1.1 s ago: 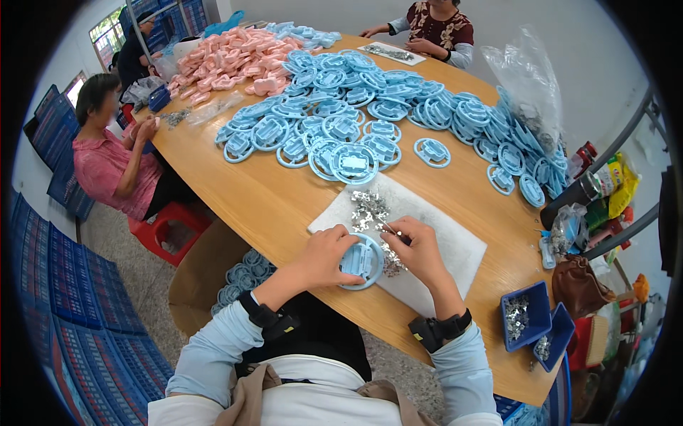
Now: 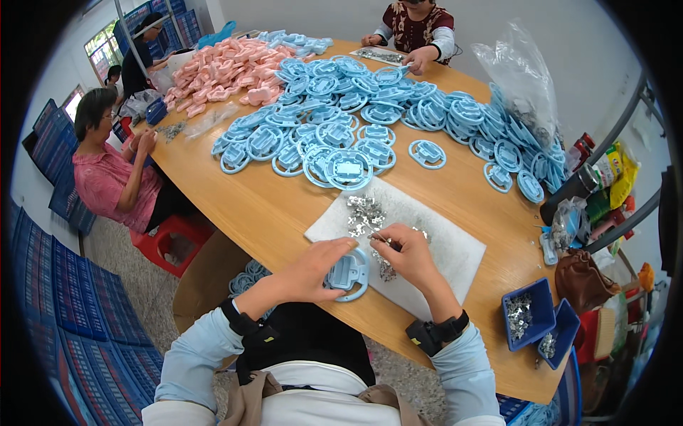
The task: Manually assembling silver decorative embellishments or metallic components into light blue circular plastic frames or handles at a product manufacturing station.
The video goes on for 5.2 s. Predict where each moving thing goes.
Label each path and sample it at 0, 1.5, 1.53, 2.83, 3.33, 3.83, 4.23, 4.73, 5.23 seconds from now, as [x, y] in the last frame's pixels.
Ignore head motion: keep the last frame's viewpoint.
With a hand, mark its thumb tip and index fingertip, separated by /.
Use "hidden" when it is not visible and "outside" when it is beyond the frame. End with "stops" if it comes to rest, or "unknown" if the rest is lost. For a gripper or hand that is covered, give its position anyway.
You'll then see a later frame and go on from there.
metal tweezers: [384, 241] [353, 260] [354, 260] [363, 261] [351, 263] [354, 259] [366, 255] [362, 257] [362, 267]
left hand: [343, 289]/[352, 247] [356, 298]/[351, 259] [356, 297]/[350, 259] [355, 298]/[348, 261] [356, 297]/[350, 263] [357, 295]/[351, 262] [359, 295]/[351, 256] [346, 284]/[336, 240] [340, 268]/[346, 255]
right hand: [375, 244]/[375, 238] [358, 267]/[355, 260] [358, 267]/[356, 260] [364, 269]/[359, 260] [363, 269]/[356, 261] [364, 267]/[357, 260] [368, 264]/[362, 256] [356, 265]/[353, 256] [353, 269]/[349, 258]

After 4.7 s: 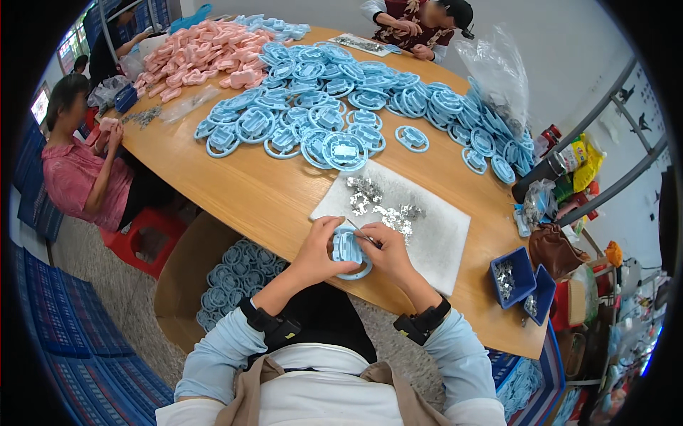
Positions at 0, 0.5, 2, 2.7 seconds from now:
light blue circular plastic frame: [349, 251] [344, 255] [339, 255] [343, 264]
metal tweezers: [365, 234] [367, 243] hidden [378, 250]
left hand: [354, 260]/[340, 219] [347, 246]/[347, 234] [340, 248]/[343, 241] [339, 262]/[344, 254]
right hand: [359, 242]/[356, 234] [358, 245]/[354, 236] [357, 271]/[347, 248] [363, 271]/[361, 252]

